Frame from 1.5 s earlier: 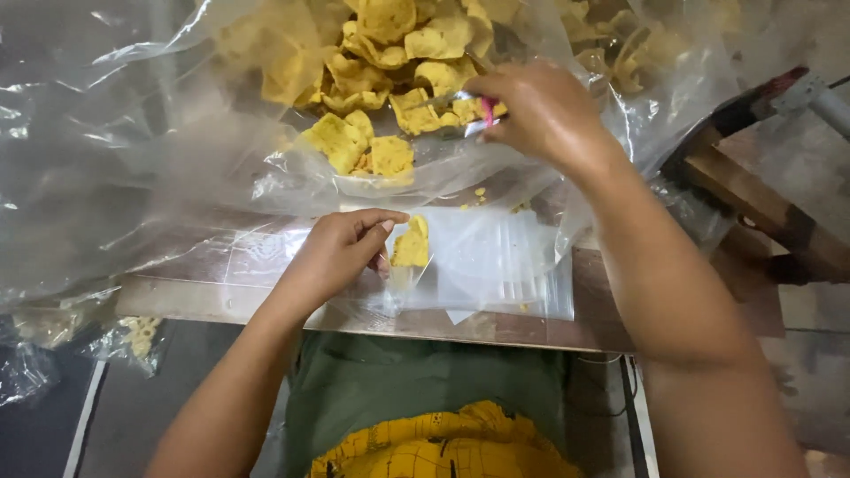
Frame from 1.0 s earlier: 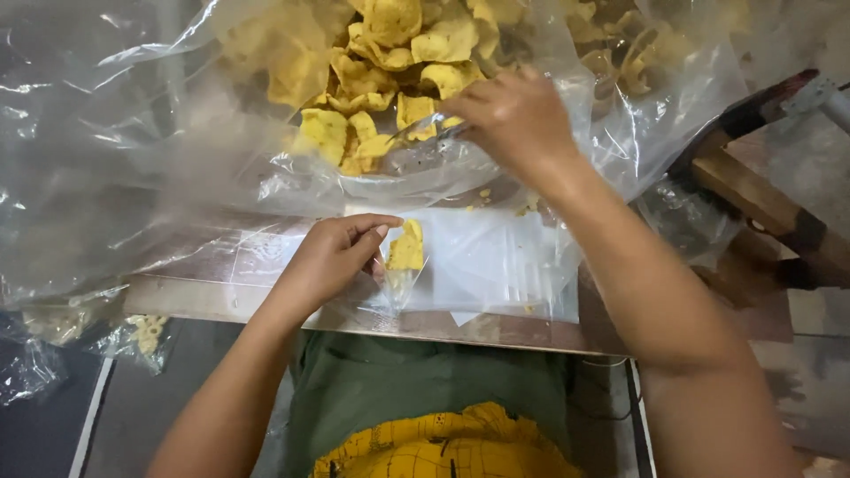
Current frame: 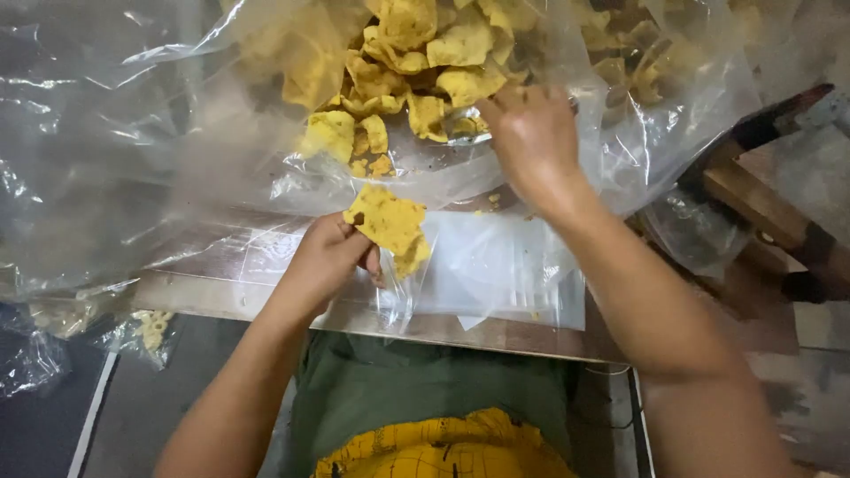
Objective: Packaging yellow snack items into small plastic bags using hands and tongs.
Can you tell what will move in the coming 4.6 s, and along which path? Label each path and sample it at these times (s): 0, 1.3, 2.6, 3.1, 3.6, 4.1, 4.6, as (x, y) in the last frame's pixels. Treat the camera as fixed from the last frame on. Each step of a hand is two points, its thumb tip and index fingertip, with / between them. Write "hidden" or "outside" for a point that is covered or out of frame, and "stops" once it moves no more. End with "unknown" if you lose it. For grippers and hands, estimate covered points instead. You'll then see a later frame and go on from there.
metal tongs with pink band: (474, 123) (492, 225) (587, 276) (576, 318) (553, 310) (533, 300) (528, 309)
small clear plastic bag of yellow chips: (401, 266) (394, 240) (422, 253) (436, 283) (441, 276) (424, 290) (404, 274)
curled square yellow chip: (426, 117) (453, 256) (513, 258) (537, 318) (499, 293) (481, 283) (492, 265)
left hand: (377, 228)/(374, 272) (428, 239)/(441, 198) (472, 260)/(483, 226) (521, 307)/(547, 284) (530, 323)/(568, 302) (472, 326)/(469, 258) (422, 290)/(435, 258)
right hand: (506, 118)/(482, 95) (517, 247)/(507, 218) (602, 306)/(587, 263) (589, 338)/(572, 308) (564, 331)/(549, 301) (539, 326)/(525, 304) (532, 345)/(534, 293)

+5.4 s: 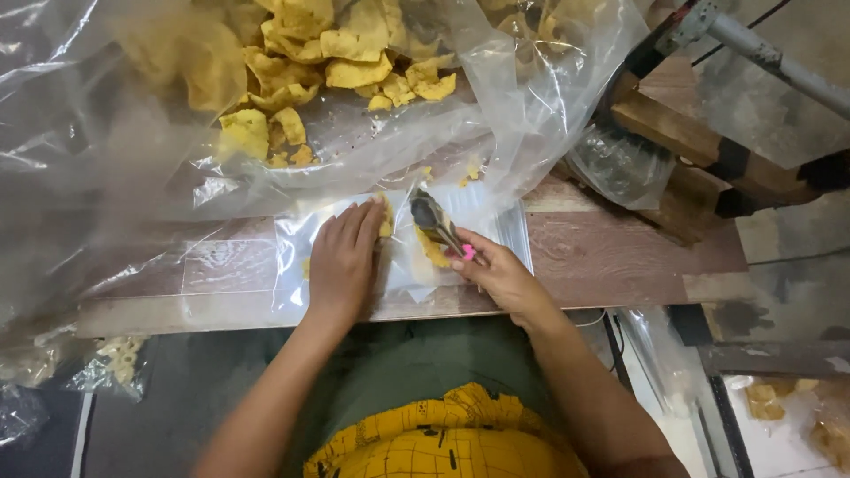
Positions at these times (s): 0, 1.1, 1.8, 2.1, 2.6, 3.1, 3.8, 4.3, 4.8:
metal tongs with pink band: (446, 231) (479, 224) (411, 339) (399, 335) (564, 173) (437, 147) (462, 218) (466, 200) (459, 217)
small clear plastic bag of yellow chips: (356, 243) (330, 227) (234, 275) (246, 279) (308, 262) (350, 254) (322, 241) (330, 248) (329, 251)
curled square yellow chip: (432, 247) (368, 341) (368, 341) (364, 335) (456, 171) (434, 218) (434, 218) (430, 210) (427, 212)
left hand: (378, 238)/(379, 204) (307, 227)/(309, 185) (176, 273)/(190, 226) (193, 278)/(207, 232) (277, 259)/(293, 214) (326, 227)/(357, 194) (275, 209)/(308, 179) (295, 223)/(325, 190) (297, 226)/(326, 195)
right hand: (450, 265)/(449, 227) (488, 262)/(480, 191) (451, 355)/(418, 331) (436, 340)/(407, 328) (575, 213)/(546, 180) (468, 168)/(445, 137) (496, 220)/(492, 209) (494, 199)/(494, 191) (456, 235)/(477, 191)

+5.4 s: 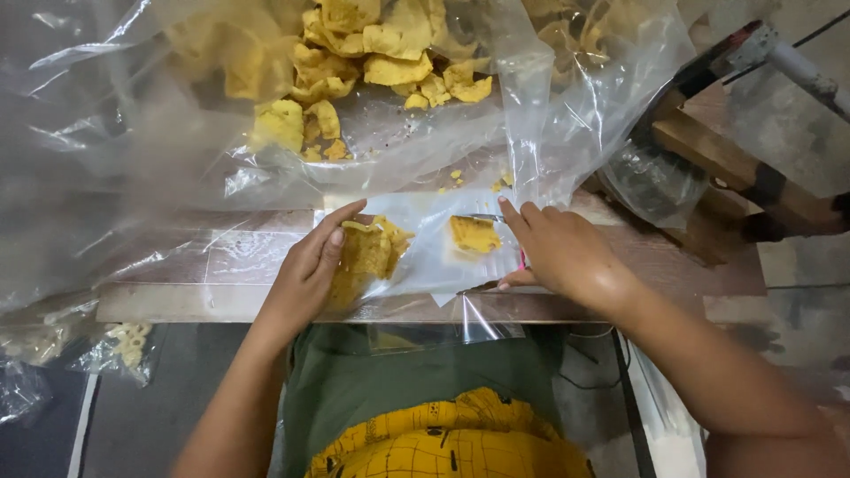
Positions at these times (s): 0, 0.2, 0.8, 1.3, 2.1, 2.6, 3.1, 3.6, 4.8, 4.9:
metal tongs with pink band: (501, 252) (508, 254) (512, 234) (510, 254) (545, 181) (660, 224) (626, 274) (634, 284) stops
small clear plastic bag of yellow chips: (367, 258) (368, 260) (372, 262) (368, 267) (399, 278) (384, 267) (469, 289) (537, 326) (560, 307) (559, 306)
curled square yellow chip: (474, 235) (474, 235) (470, 236) (460, 250) (466, 185) (407, 215) (473, 235) (542, 283) (569, 268) (567, 268)
left hand: (334, 232)/(362, 201) (337, 232)/(365, 202) (344, 236)/(371, 206) (339, 241)/(366, 210) (380, 266)/(400, 226) (337, 272)/(363, 220) (433, 272)/(457, 235) (520, 290)/(539, 260) (560, 329)/(545, 263) (560, 327)/(544, 263)
right hand: (508, 285)/(507, 206) (514, 294)/(508, 216) (543, 245)/(526, 223) (531, 272)/(517, 233) (560, 202)/(543, 173) (668, 266)/(654, 192) (607, 298)/(655, 234) (561, 284)/(553, 274) (590, 280)/(600, 265) (592, 277)/(598, 269)

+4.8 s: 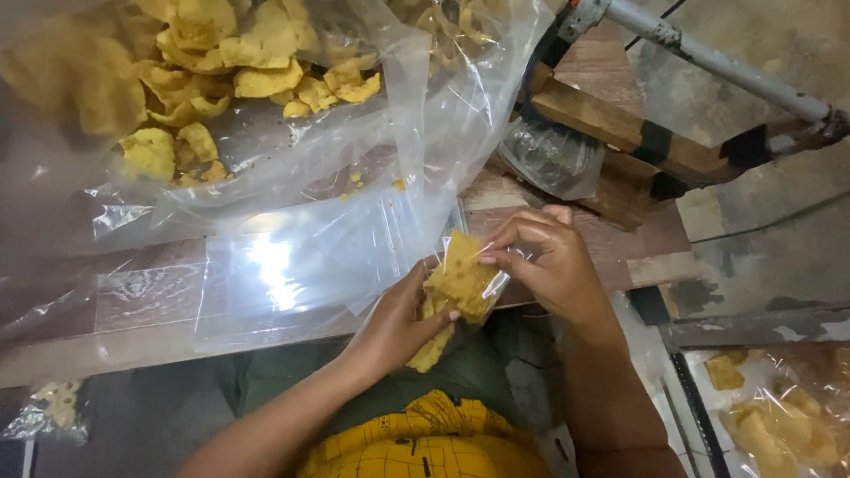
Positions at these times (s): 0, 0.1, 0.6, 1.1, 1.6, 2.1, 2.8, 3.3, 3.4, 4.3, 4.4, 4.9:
small clear plastic bag of yellow chips: (457, 297) (454, 296) (448, 298) (456, 291) (529, 218) (557, 190) (607, 160) (617, 154) (618, 153) (541, 237) (515, 222) (553, 330)
left hand: (460, 319)/(444, 254) (460, 318)/(442, 254) (465, 309)/(441, 233) (478, 308)/(468, 246) (513, 189)/(527, 173) (545, 129)/(553, 131) (609, 86)/(600, 95) (625, 44)/(626, 51) (625, 45)/(625, 50) (520, 184)/(516, 183) (474, 156)/(474, 165) (562, 349)/(527, 308)
right hand: (477, 266)/(489, 249) (475, 263)/(484, 254) (478, 284)/(493, 261) (562, 264)/(537, 235) (603, 197)/(576, 174) (660, 168)/(640, 160) (710, 136)/(696, 143) (733, 102)/(720, 111) (733, 102)/(720, 109) (635, 197)/(608, 210) (658, 204)/(635, 213) (576, 358)/(596, 310)

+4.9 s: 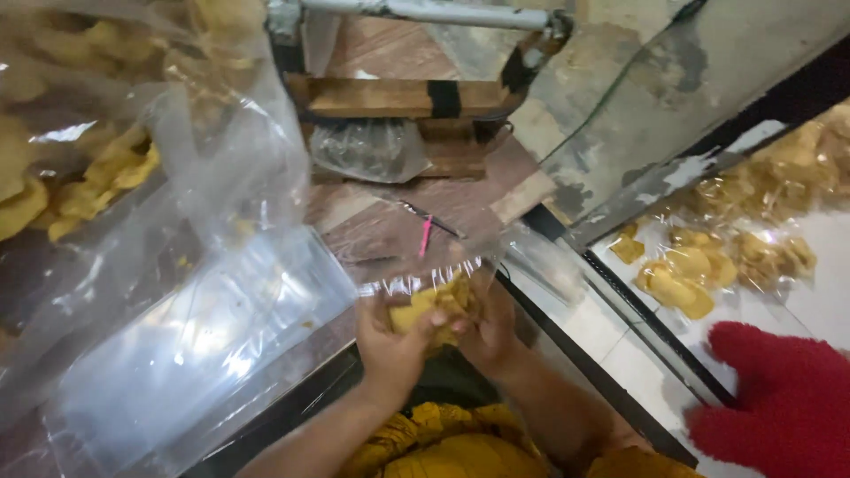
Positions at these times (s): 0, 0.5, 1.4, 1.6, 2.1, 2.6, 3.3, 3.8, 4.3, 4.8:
small clear plastic bag of yellow chips: (430, 305) (577, 326) hidden hidden hidden hidden hidden hidden hidden hidden
small empty clear plastic bag: hidden hidden hidden hidden (260, 372) (238, 370) (125, 387) (133, 371) (181, 388) (250, 412)
left hand: (447, 317)/(406, 295) (517, 326)/(495, 277) (375, 391)/(371, 354) (295, 417)/(276, 377) (235, 402)/(204, 368) (202, 384)/(200, 384) (62, 415)/(56, 403) (56, 401)/(51, 399) (142, 414)/(144, 415) (197, 396)/(203, 397)
right hand: (453, 323)/(457, 268) (601, 300)/(588, 293) (416, 349)/(403, 342) (301, 391)/(277, 368) (287, 353)/(272, 311) (271, 355)/(254, 342) (169, 313)/(145, 312) (190, 292)/(176, 294) (163, 362)/(176, 296) (193, 359)/(214, 317)

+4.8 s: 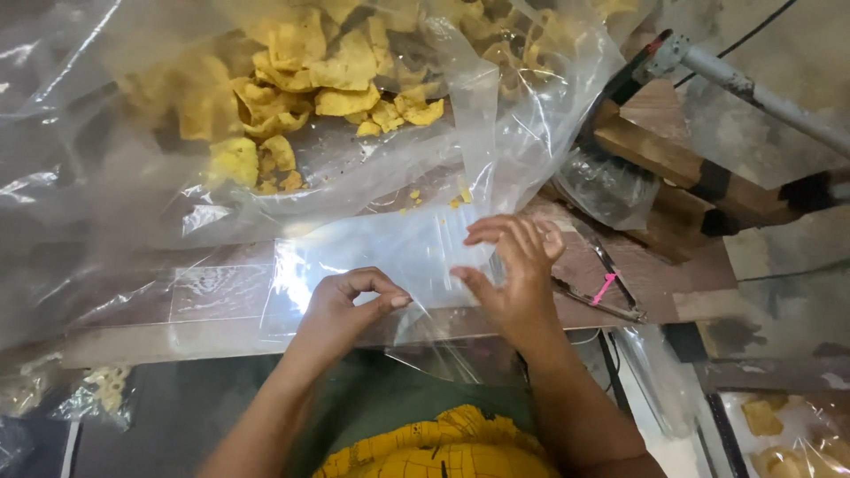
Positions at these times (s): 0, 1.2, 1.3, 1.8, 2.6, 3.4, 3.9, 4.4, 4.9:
small empty clear plastic bag: (438, 339) (461, 362) (460, 363) (461, 360) (462, 348) (459, 351) (466, 355) (485, 336) (464, 315)
left hand: (412, 302)/(410, 305) (454, 320)/(445, 324) (454, 321)/(437, 330) (422, 289)/(438, 322) (444, 310)/(446, 307) (443, 295)/(447, 320) (447, 302)/(443, 317) (480, 349)/(463, 344) (464, 332)/(459, 320)
right hand: (444, 274)/(464, 253) (445, 337)/(458, 323) (440, 340)/(456, 328) (447, 327)/(461, 328) (453, 314)/(466, 314) (454, 313)/(462, 324) (464, 321)/(471, 309) (462, 352)/(466, 301) (485, 298)/(485, 295)

